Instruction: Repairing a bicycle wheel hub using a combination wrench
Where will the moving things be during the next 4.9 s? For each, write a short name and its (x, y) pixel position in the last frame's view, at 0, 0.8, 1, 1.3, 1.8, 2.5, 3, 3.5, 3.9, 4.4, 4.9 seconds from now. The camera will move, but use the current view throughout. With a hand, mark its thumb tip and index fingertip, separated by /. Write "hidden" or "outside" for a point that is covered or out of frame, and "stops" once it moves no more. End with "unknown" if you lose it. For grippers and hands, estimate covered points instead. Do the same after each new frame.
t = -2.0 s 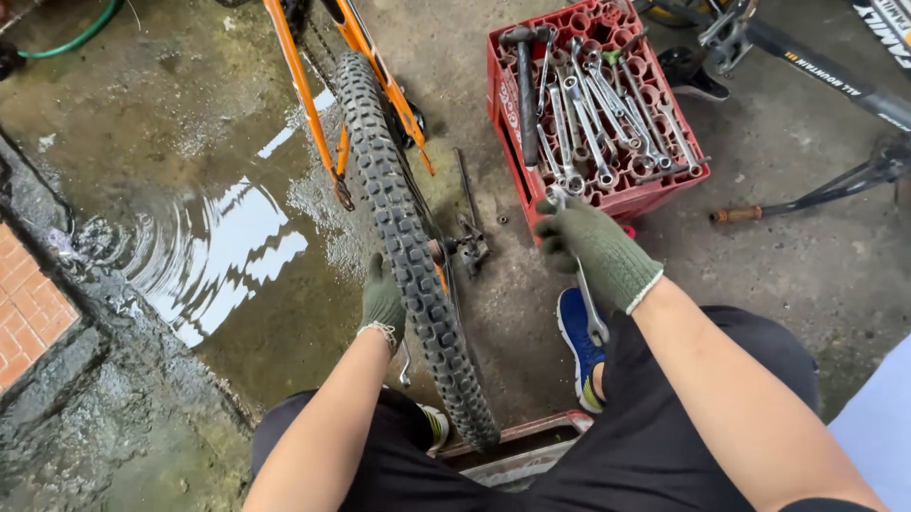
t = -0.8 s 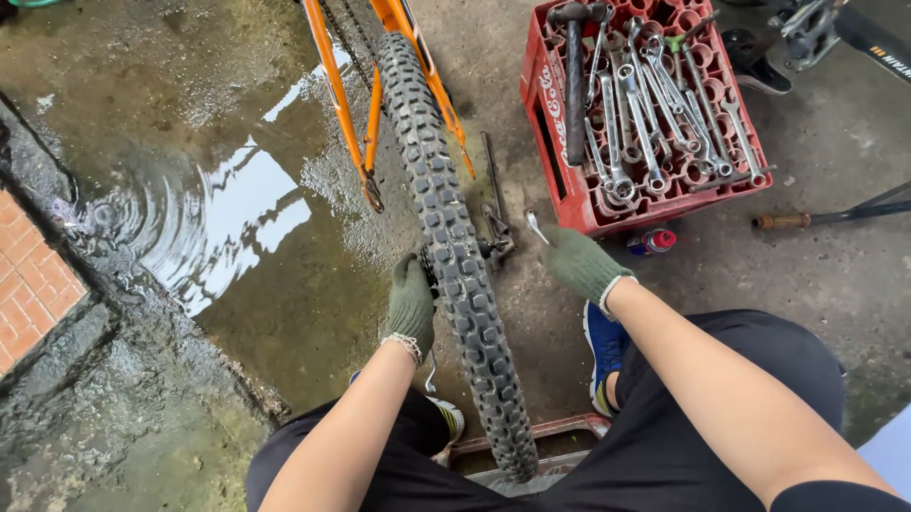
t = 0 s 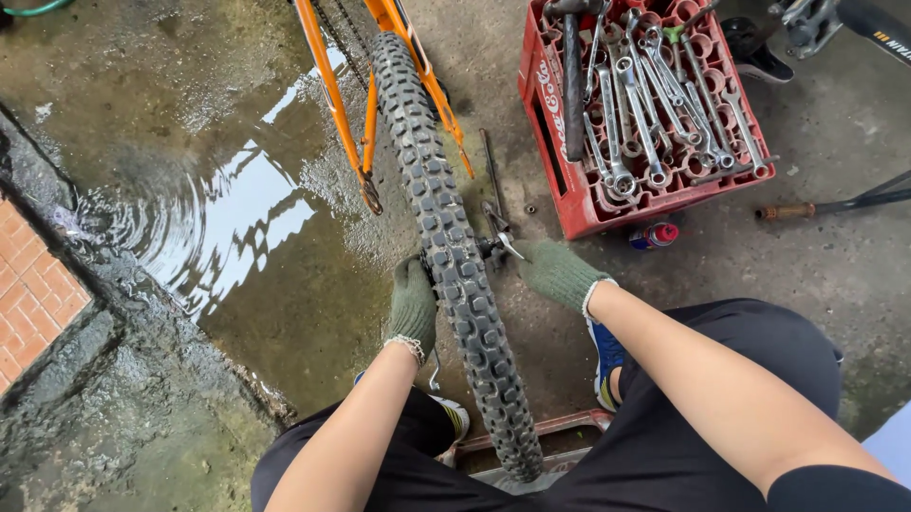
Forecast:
silver combination wrench: (522, 257) (513, 264) (513, 265) (511, 262) (493, 217) (494, 186) (504, 178) (530, 240) (511, 270) (500, 233) (494, 209)
right hand: (516, 262)/(508, 254) (506, 270)/(502, 258) (507, 271)/(506, 259) (504, 271)/(506, 259) (505, 225)/(502, 230) (489, 240)/(490, 219) (492, 243)/(496, 215) (527, 254)/(525, 237) (530, 277)/(532, 264) (504, 240)/(513, 228) (496, 229)/(500, 227)

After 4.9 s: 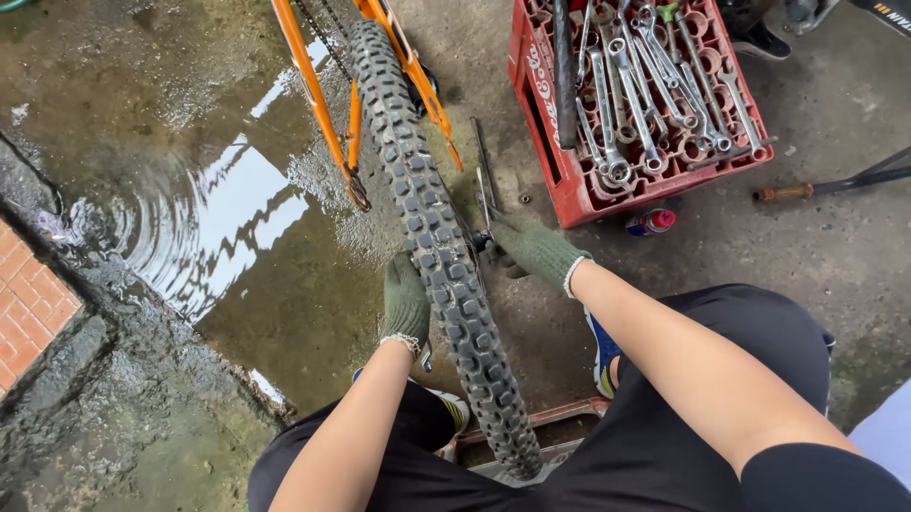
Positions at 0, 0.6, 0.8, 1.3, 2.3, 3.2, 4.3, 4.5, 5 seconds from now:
silver combination wrench: (485, 202) (489, 187) (488, 175) (501, 179) (485, 175) (481, 186) (491, 182) (495, 174) (479, 217)
right hand: (488, 222)/(493, 219) (479, 224)/(491, 208) (476, 232)/(486, 199) (485, 236)/(491, 205) (533, 249)/(519, 235) (498, 231)/(505, 222) (483, 232)/(489, 205) (483, 235)/(485, 202) (482, 238)/(483, 221)

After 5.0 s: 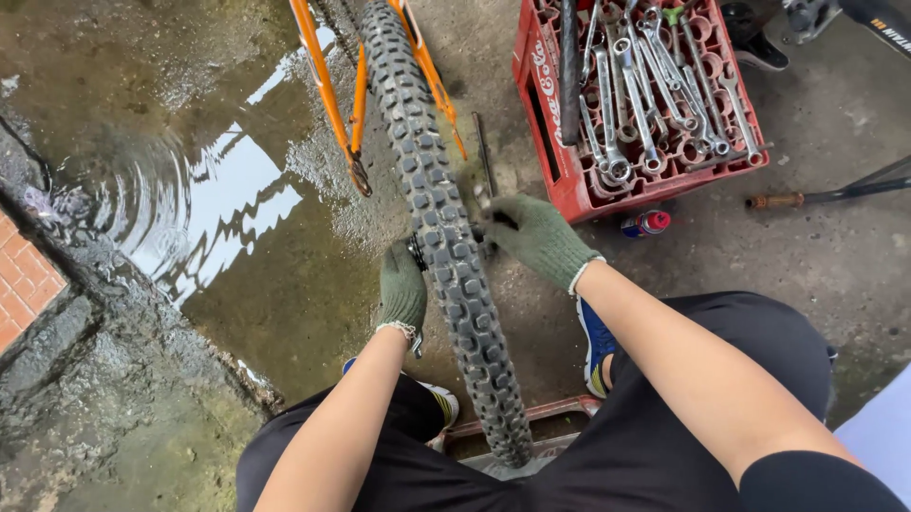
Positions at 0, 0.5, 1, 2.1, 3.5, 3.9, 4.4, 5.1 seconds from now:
silver combination wrench: (481, 206) (533, 209) (527, 219) (513, 222) (519, 220) (525, 209) (514, 238) (514, 240)
right hand: (484, 227)/(484, 211) (506, 202)/(507, 198) (499, 211)/(502, 205) (483, 216)/(480, 213) (490, 216)/(483, 212) (496, 203)/(495, 201) (487, 234)/(485, 226) (477, 243)/(478, 239)

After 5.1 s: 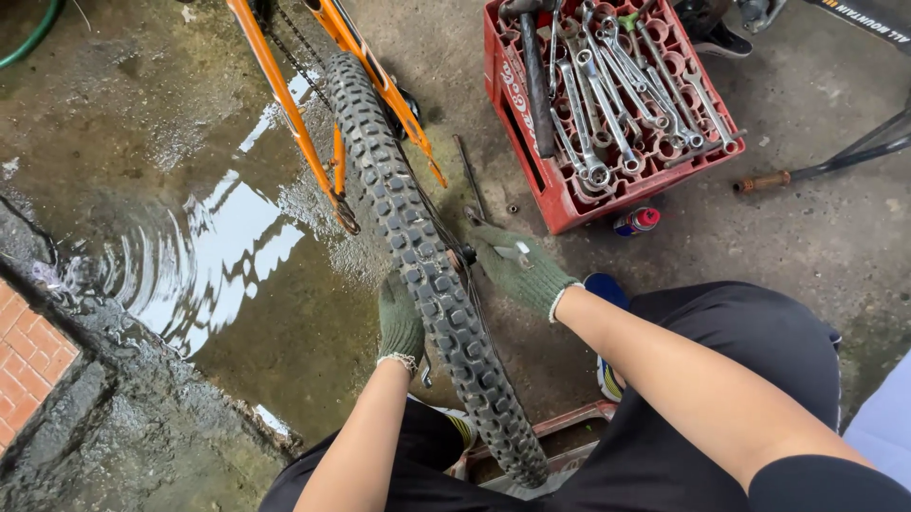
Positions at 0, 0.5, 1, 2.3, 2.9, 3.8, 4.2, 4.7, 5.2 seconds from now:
silver combination wrench: (503, 252) (508, 266) (517, 289) (459, 201) (474, 185) (511, 288) (462, 189) (479, 249) (465, 222)
left hand: (391, 273)/(393, 275) (388, 273)/(396, 275) (389, 275)/(401, 276) (387, 279)/(404, 278) (383, 277)/(397, 273) (386, 267)/(392, 273) (383, 267)/(396, 259) (385, 279)/(402, 268) (370, 280)/(390, 264)
right hand: (466, 260)/(467, 256) (480, 269)/(484, 267) (521, 297)/(526, 292) (459, 232)/(472, 227) (459, 249)/(468, 229) (534, 280)/(533, 271) (493, 240)/(506, 242) (473, 237)/(477, 251) (460, 237)/(470, 234)

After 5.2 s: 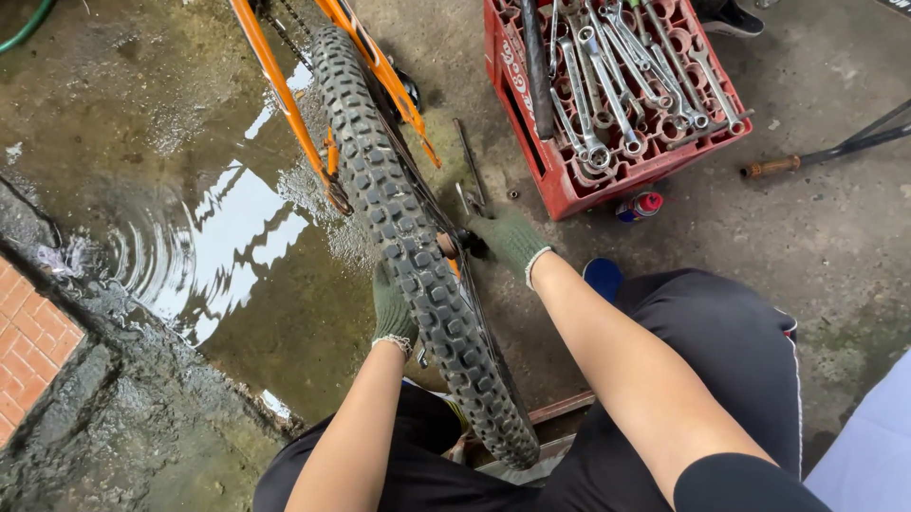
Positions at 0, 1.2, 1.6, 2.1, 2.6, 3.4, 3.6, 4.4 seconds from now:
bicycle wheel with knobby tire: (413, 250) (420, 239) (412, 241) (421, 243) (423, 243) (424, 235) (423, 236) (429, 243)
silver combination wrench: (465, 206) (476, 246) (459, 180) (452, 177) (462, 183) (461, 185) (457, 186) (463, 206)
left hand: (372, 265)/(392, 249) (383, 250)/(392, 255) (382, 249)/(383, 257) (382, 251)/(394, 255) (382, 251)/(399, 261) (380, 252)/(399, 266) stops
right hand: (460, 221)/(471, 218) (523, 233)/(506, 219) (472, 216)/(483, 218) (449, 221)/(461, 214) (454, 232)/(462, 211) (498, 230)/(497, 221) (481, 220)/(487, 222) (464, 225)/(473, 215)

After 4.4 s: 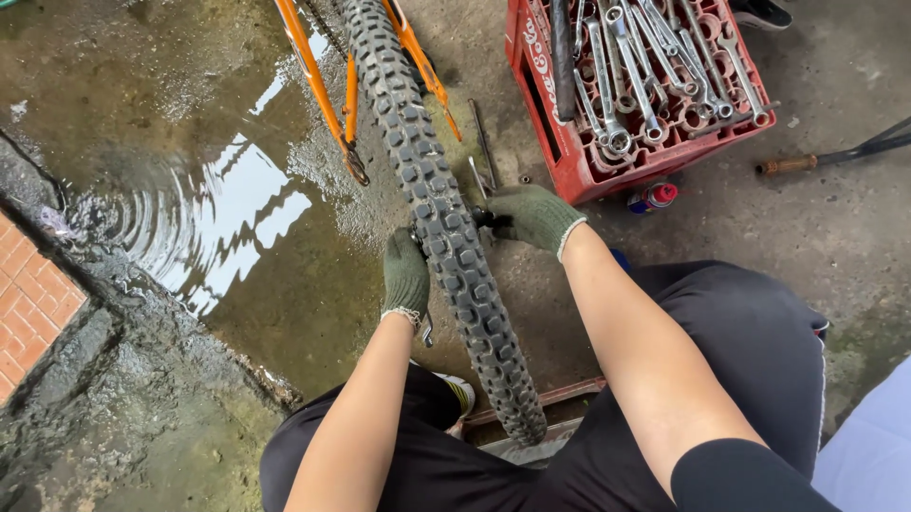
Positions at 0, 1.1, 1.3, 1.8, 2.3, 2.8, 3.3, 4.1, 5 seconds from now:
bicycle wheel with knobby tire: (443, 222) (462, 210) (464, 210) (444, 210) (457, 210) (444, 213) stops
silver combination wrench: (480, 185) (541, 233) (538, 235) (518, 254) (525, 228) (511, 239) (518, 238) (515, 237) (511, 232)
right hand: (481, 204)/(489, 196) (504, 218)/(499, 196) (527, 206)/(512, 198) (513, 216)/(502, 207) (522, 274)/(505, 222) (508, 258)/(507, 247) (518, 252)/(527, 255) (507, 252)/(510, 229) (513, 241)/(512, 226)

